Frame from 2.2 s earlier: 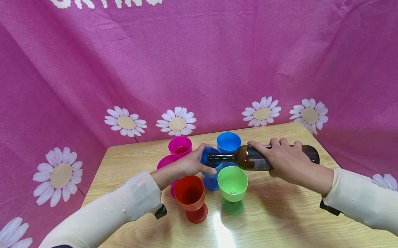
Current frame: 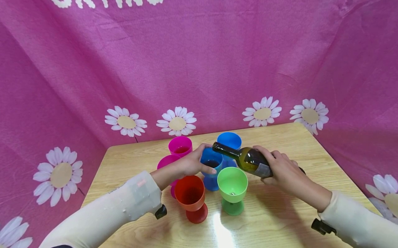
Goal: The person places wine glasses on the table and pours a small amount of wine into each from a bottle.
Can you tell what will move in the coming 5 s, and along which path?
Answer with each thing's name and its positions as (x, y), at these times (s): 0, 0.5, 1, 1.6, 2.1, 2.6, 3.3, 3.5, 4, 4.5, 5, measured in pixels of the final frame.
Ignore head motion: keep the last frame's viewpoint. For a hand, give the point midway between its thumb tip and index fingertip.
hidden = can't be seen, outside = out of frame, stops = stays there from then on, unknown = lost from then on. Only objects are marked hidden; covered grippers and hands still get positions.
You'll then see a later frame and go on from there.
dark green wine bottle: (257, 163) (256, 161) (260, 159) (264, 157) (267, 157) stops
left hand: (216, 156) (216, 156) (216, 155) (216, 156) (216, 156) (216, 156) (223, 144) (228, 140) (231, 137) (234, 141) (234, 141)
right hand: (258, 162) (258, 163) (261, 161) (264, 157) stops

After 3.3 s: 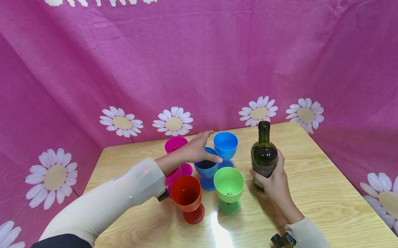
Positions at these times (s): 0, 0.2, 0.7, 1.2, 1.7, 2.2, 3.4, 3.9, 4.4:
dark green wine bottle: (264, 158) (264, 159) (264, 158) (264, 158) (264, 157) (267, 156) (274, 155) (279, 155) (281, 153)
left hand: (220, 144) (224, 140) (227, 137) (230, 141) stops
right hand: (262, 157) (262, 157) (263, 157) (262, 157) (263, 156) (265, 154) (272, 155) (276, 154) (277, 153)

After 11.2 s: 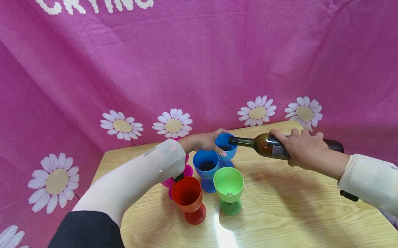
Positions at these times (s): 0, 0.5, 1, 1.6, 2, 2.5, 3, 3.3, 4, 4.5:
dark green wine bottle: (284, 147) (284, 147) (283, 146) (283, 146) (283, 147) (282, 148) (280, 152) (277, 154) (268, 159) (263, 154)
right hand: (279, 148) (279, 148) (279, 148) (279, 148) (279, 148) (278, 149) (277, 152) (275, 154) (268, 159) (263, 154)

